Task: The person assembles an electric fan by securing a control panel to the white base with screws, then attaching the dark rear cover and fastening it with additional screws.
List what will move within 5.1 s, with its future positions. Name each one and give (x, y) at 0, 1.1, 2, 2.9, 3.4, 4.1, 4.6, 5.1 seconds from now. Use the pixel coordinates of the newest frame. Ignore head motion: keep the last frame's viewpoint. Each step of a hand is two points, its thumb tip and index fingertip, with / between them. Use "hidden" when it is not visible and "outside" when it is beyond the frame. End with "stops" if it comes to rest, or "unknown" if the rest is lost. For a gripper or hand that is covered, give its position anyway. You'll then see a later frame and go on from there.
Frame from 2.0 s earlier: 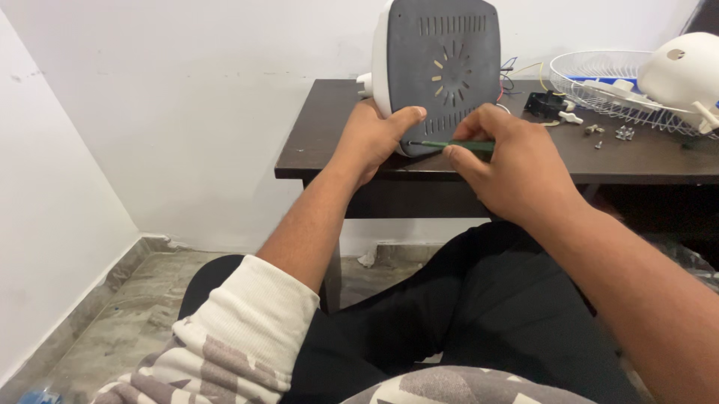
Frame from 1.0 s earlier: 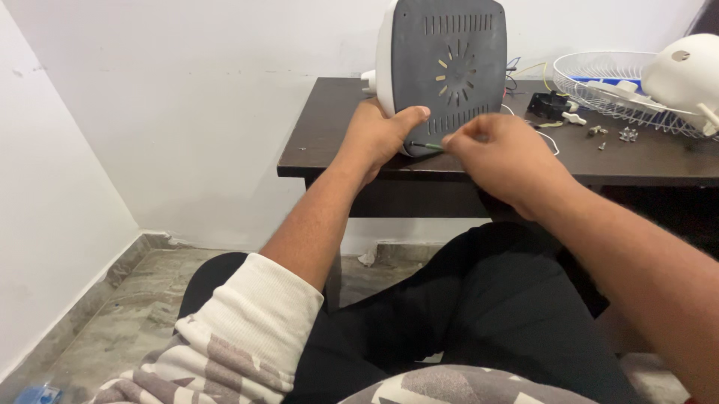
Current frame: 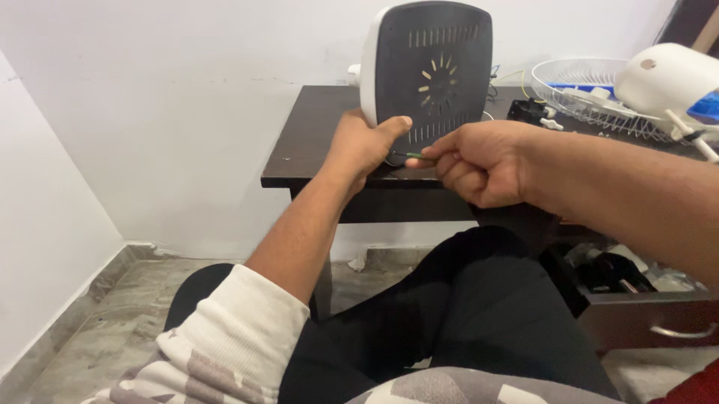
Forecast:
white fan base with dark vented cover: (433, 82) (423, 77) (426, 86) (426, 81) (426, 80) (427, 81) (427, 82) (420, 89)
green-handled screwdriver: (421, 156) (450, 154) (560, 145) stops
small silver screw: (581, 151) (581, 151) hidden (605, 142) (616, 133) (615, 135) (628, 124) (620, 132)
left hand: (407, 122)/(401, 124) (407, 115)/(399, 115) (413, 119)/(391, 113) (412, 117)/(395, 109) (412, 117)/(395, 111) (420, 115)/(397, 109) (350, 66)/(345, 68) (466, 22)/(432, 11)
right hand: (437, 165)/(423, 170) (467, 154)/(443, 171) (625, 132)/(628, 126) (604, 145)/(608, 138) (614, 132)/(626, 134) (620, 134)/(626, 138) (629, 122)/(627, 129) (621, 134)/(620, 136)

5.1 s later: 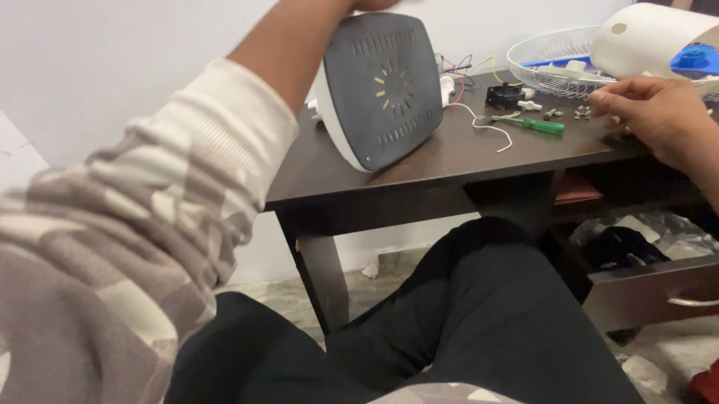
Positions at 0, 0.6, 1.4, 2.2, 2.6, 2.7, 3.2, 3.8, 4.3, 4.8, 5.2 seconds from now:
white fan base with dark vented cover: (382, 90) (350, 114) (372, 118) (409, 146) (468, 204) (522, 210) (523, 266) (447, 315) (453, 315) (455, 319) (447, 316)
small silver screw: (591, 99) (537, 84) (441, 57) (477, 63) (516, 47) outside (402, 109) (381, 187) (371, 227) (360, 231) (362, 229)
left hand: (409, 18)/(378, 13) (370, 77)/(398, 61) (420, 72)/(420, 57) (459, 93)/(458, 77) (505, 99)/(494, 93) (524, 58)/(485, 104) (431, 148)/(442, 151) (372, 241)/(384, 238) (378, 244)/(394, 250) (381, 243)/(397, 245) (376, 244)/(393, 229)
right hand: (597, 99)/(597, 101) (557, 81)/(559, 78) (448, 57)/(452, 57) (487, 69)/(491, 65) (526, 70)/(548, 57) (543, 10)/(551, 6) (433, 113)/(429, 115) (360, 227)/(376, 225) (381, 227)/(385, 221) (375, 228)/(374, 224) (369, 227)/(379, 224)

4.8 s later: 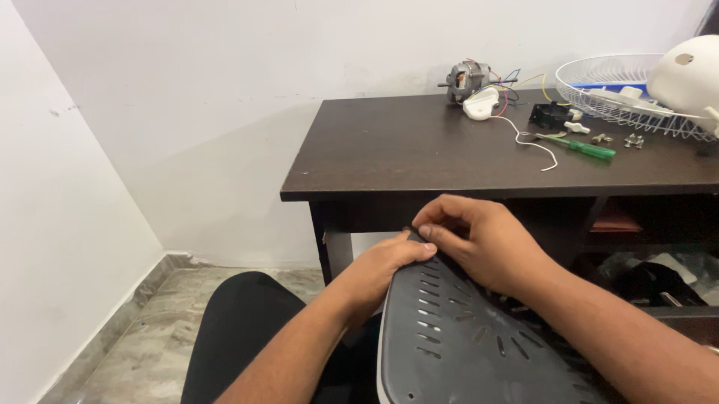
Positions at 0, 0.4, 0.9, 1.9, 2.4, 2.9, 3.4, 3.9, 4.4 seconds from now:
white fan base with dark vented cover: (490, 331) (483, 327) (480, 326) (473, 314) (467, 312) (473, 313) (475, 315) (467, 314) (469, 305)
green-handled screwdriver: (582, 147) (582, 147) (582, 147) (582, 147) (612, 143) (463, 102) (431, 192) (428, 195) (426, 187)
small silver screw: (412, 229) (414, 227) (415, 225) (401, 225) (397, 224) (401, 222) hidden hidden hidden
left hand: (427, 244)/(438, 248) (422, 244)/(435, 232) (422, 243)/(439, 245) (404, 240)/(397, 212) (403, 234)/(413, 210) (407, 229)/(414, 205) (408, 220)/(429, 221) (399, 221)/(421, 224) (399, 219)/(420, 218)
right hand: (424, 228)/(422, 225) (418, 227)/(426, 225) (417, 227)/(423, 231) (627, 142)/(634, 136) (631, 131)/(648, 137) (478, 60)/(474, 74) (450, 159)/(446, 158) (594, 151)/(606, 142) (536, 126)/(524, 140)

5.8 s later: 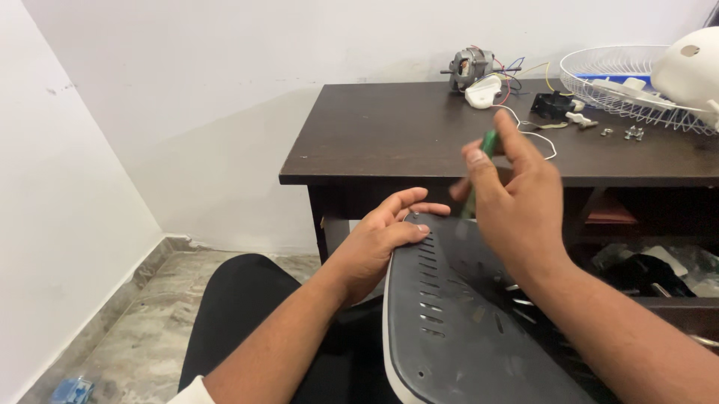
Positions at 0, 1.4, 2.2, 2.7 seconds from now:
white fan base with dark vented cover: (494, 309) (497, 309) (498, 309) (504, 321)
green-handled screwdriver: (481, 168) (459, 153) (459, 155) (356, 215)
left hand: (422, 229)/(427, 195) (432, 228)/(450, 207) (434, 228)/(452, 209) (428, 230)/(444, 220)
right hand: (474, 154)/(491, 115) (455, 156)/(469, 94) (435, 160)/(459, 113) (418, 202)/(409, 195)

